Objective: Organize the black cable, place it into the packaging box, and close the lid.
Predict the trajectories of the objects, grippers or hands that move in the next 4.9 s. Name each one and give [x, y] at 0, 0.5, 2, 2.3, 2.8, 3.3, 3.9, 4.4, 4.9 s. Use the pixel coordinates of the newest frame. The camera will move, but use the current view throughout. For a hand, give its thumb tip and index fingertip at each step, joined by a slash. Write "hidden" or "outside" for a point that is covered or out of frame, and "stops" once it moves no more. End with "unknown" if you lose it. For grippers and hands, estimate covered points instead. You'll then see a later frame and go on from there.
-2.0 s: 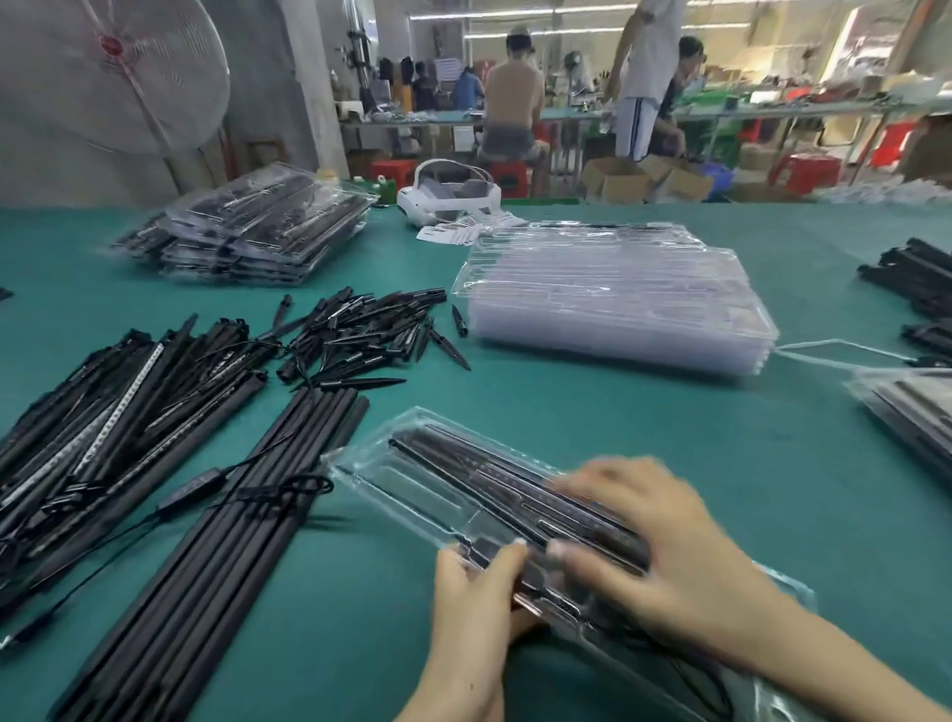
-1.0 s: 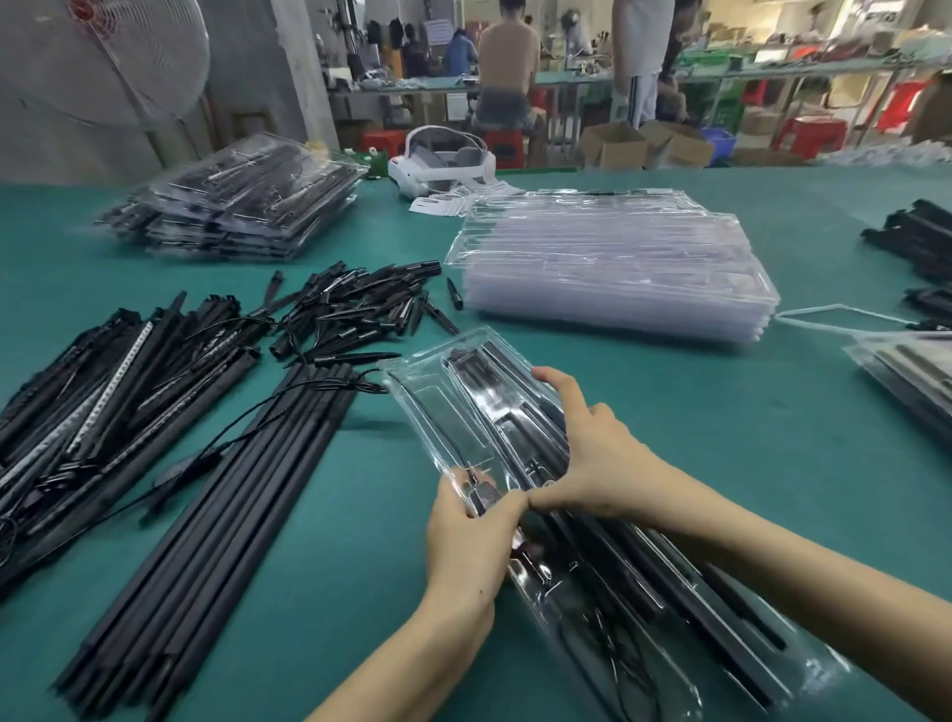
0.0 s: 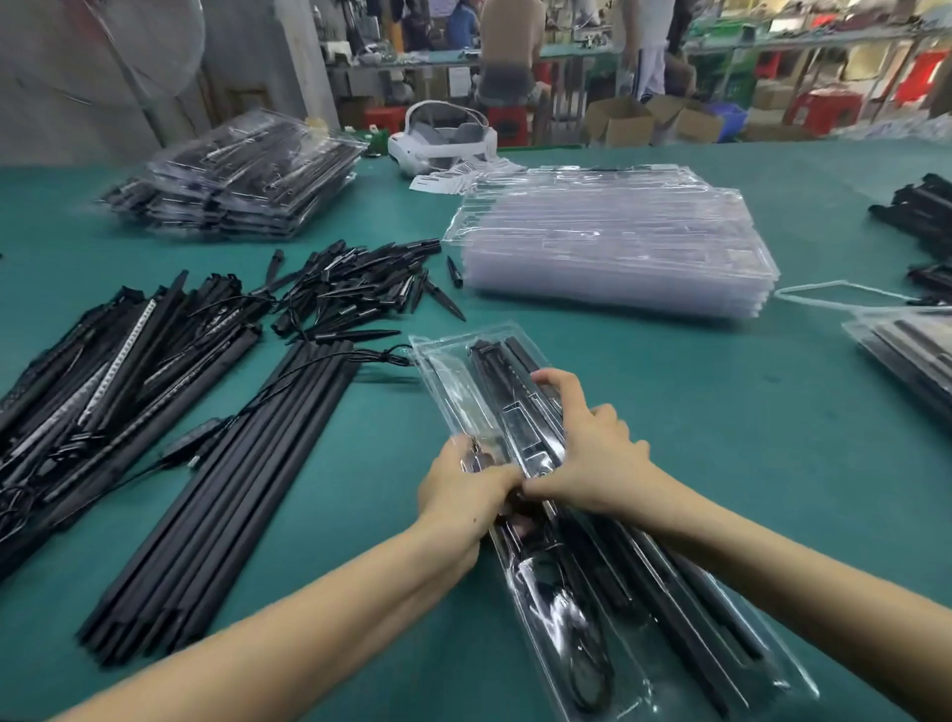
clear plastic package filled with black lamp parts: [580, 529] [555, 508] [576, 508] [578, 509] [576, 507] [575, 515] [578, 502] [558, 485] [564, 503]
left hand: [511, 481]/[499, 459] [505, 484]/[497, 481] [515, 472]/[516, 478] [530, 490]/[510, 472] [529, 486]/[510, 479] [519, 469]/[518, 476] [517, 458]/[509, 478] [514, 475]/[506, 478] [509, 479]/[505, 481]
right hand: [508, 483]/[528, 373] [522, 435]/[547, 362] [543, 425]/[558, 388] [543, 424]/[557, 387] [543, 423]/[556, 387] [547, 420]/[558, 381] [532, 565]/[542, 581] [514, 559]/[535, 569] [505, 486]/[540, 384]

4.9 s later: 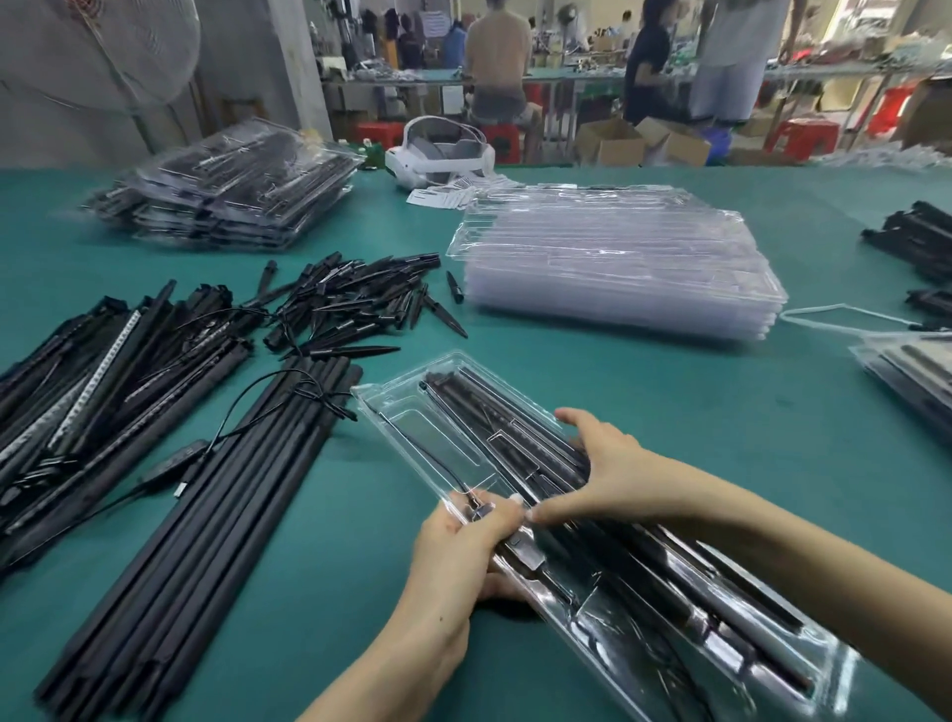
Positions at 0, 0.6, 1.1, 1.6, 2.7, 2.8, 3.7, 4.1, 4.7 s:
clear plastic package filled with black lamp parts: [580, 536] [581, 547] [584, 536] [589, 538] [585, 520] [596, 520] [941, 487] outside outside
left hand: [523, 510]/[519, 513] [518, 513]/[509, 517] [519, 514]/[518, 519] [532, 535]/[523, 523] [556, 530]/[530, 500] [570, 527]/[543, 498] outside/[846, 380] outside outside
right hand: [517, 517]/[549, 406] [512, 524]/[547, 410] [517, 513]/[542, 412] [552, 485]/[563, 476] [560, 459]/[566, 454] [573, 413]/[570, 444] [852, 307]/outside outside outside

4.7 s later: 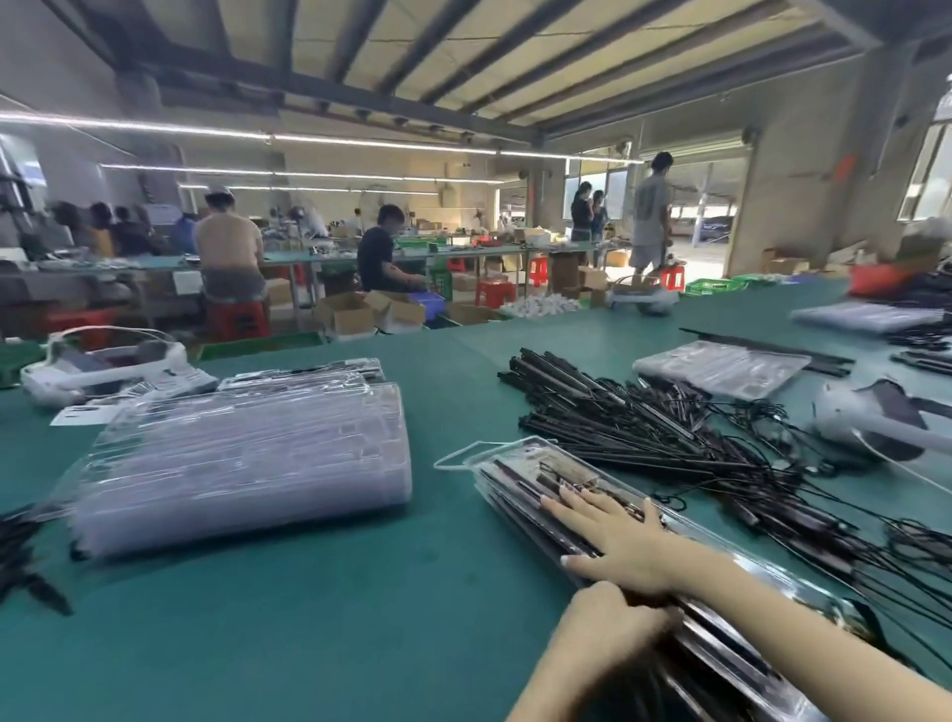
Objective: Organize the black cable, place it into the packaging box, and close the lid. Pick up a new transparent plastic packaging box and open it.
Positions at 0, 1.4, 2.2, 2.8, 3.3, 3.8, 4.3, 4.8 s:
clear plastic package filled with black lamp parts: [654, 566] [432, 503] stops
empty transparent plastic clamshell box: [245, 439] [253, 448] [188, 647] outside [143, 716] outside outside outside
left hand: [672, 609]/[654, 580] [174, 608]/[154, 569] [103, 686]/[118, 604] outside/[128, 644] outside/[78, 666] outside/[119, 639] outside/[162, 658] outside
right hand: [559, 555]/[542, 494] [237, 495]/[223, 485] outside outside [193, 711]/[228, 592] [173, 697]/[226, 618] outside/[207, 645] outside/[173, 648]

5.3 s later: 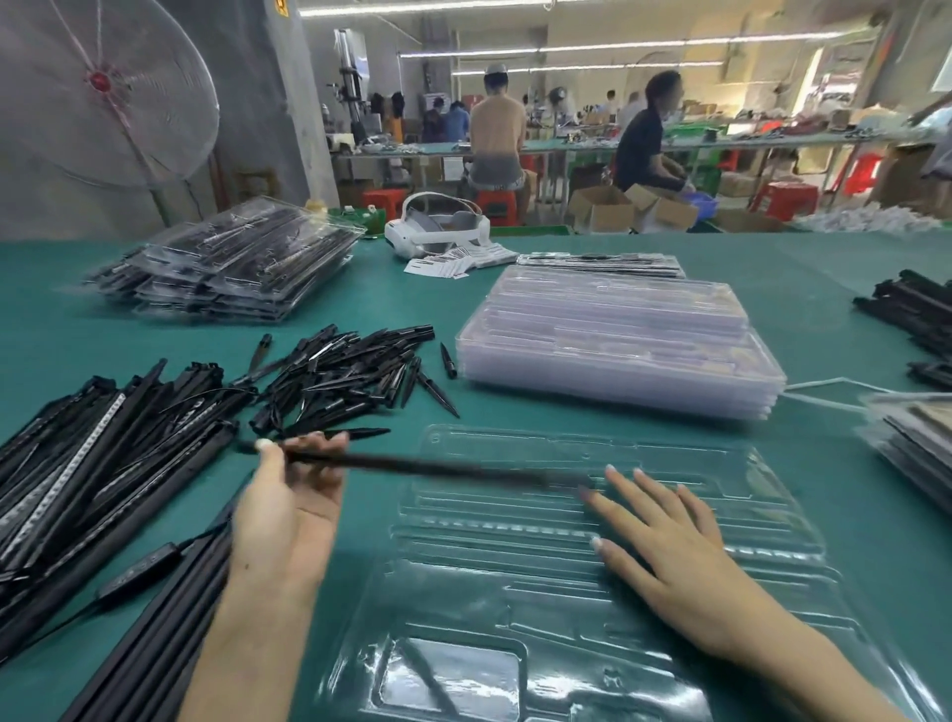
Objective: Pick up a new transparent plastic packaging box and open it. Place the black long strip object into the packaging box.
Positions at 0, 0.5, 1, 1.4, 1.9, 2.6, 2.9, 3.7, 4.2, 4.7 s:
long black rod: [416, 467] [603, 536] [589, 534] [593, 559] [586, 560] [579, 557] [591, 559] [578, 559] [575, 560] [564, 563]
short black pointed stake: [354, 433] [354, 433] [354, 433] [354, 433] [354, 433] [352, 429] [465, 391] [717, 643] [715, 641] hidden
left hand: [271, 429]/[305, 435] [480, 499]/[452, 471] [448, 515]/[413, 518] [429, 529]/[431, 523] [408, 503]/[399, 502] [348, 431]/[364, 413] [464, 372]/[454, 343] [666, 680]/[697, 653] [670, 719]/outside [571, 526]/[592, 505]
right hand: [597, 533]/[572, 480] [744, 570]/[690, 500] [769, 582]/[741, 542] [764, 594]/[761, 574] [735, 580]/[737, 573] [685, 544]/[729, 561] [687, 537]/[731, 554] stops

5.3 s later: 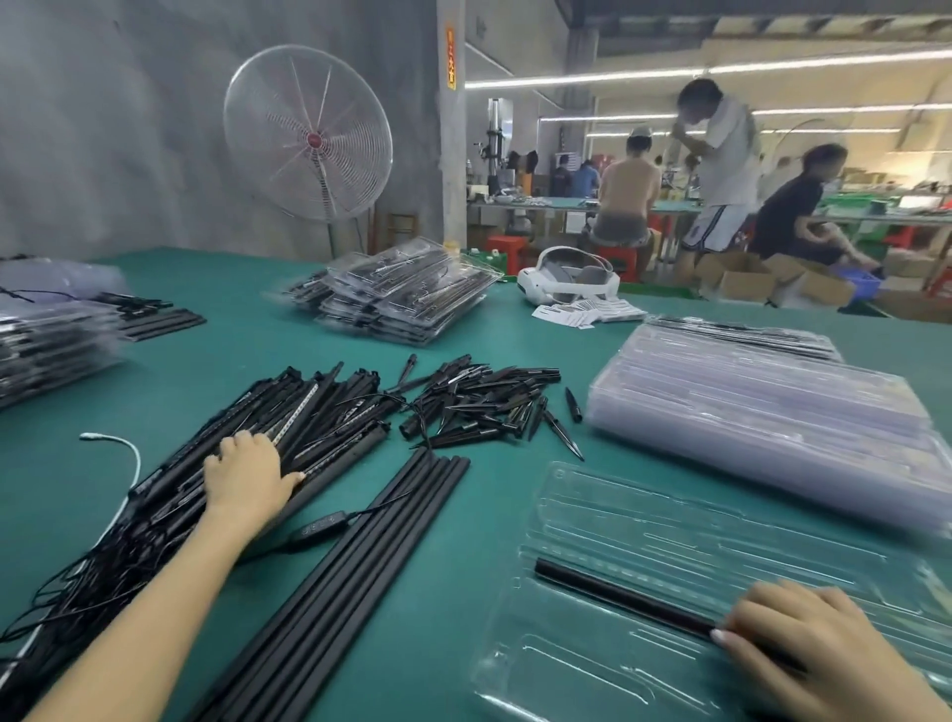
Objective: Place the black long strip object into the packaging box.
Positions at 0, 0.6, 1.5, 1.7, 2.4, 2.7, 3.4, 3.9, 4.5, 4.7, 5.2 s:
long black rod: [692, 622] [611, 619] stops
black folding LED light bar with cable: [283, 439] [663, 398] hidden hidden [261, 530] [244, 527] [292, 504] [299, 485] [194, 584] [238, 528] [244, 549]
left hand: [299, 462]/[253, 442] [637, 463]/[607, 450] unknown
right hand: [721, 610]/[726, 648] [692, 542]/[624, 430] unknown

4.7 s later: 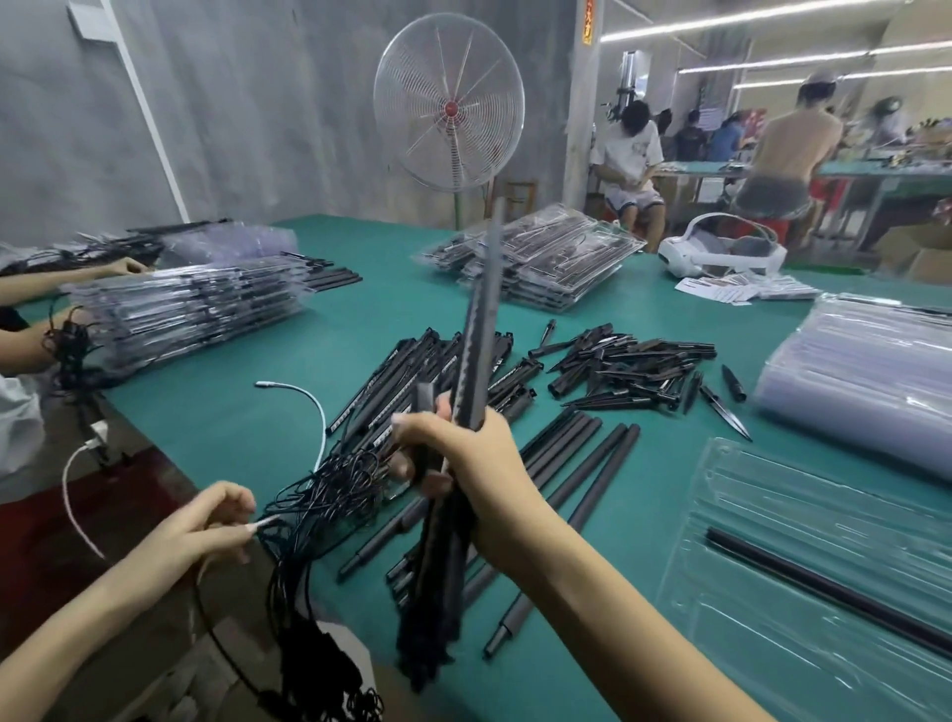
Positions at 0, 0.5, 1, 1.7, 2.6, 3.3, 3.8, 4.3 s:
black folding LED light bar with cable: [461, 447] [470, 463] [429, 488] [404, 512] [411, 498] [428, 496] [399, 510] [341, 541]
left hand: [261, 530]/[249, 525] [292, 575]/[287, 539] [220, 575]/[256, 546] [253, 578]/[241, 579] [320, 588]/[304, 576] [275, 562]/[280, 557] [258, 543]/[252, 530] [248, 578]/[246, 550]
right hand: [391, 435]/[427, 430] [405, 466]/[448, 468] [370, 505]/[411, 501] [350, 528]/[388, 526] [368, 470]/[390, 493] [389, 477]/[410, 494] [355, 499]/[374, 514] [294, 505]/[315, 506]

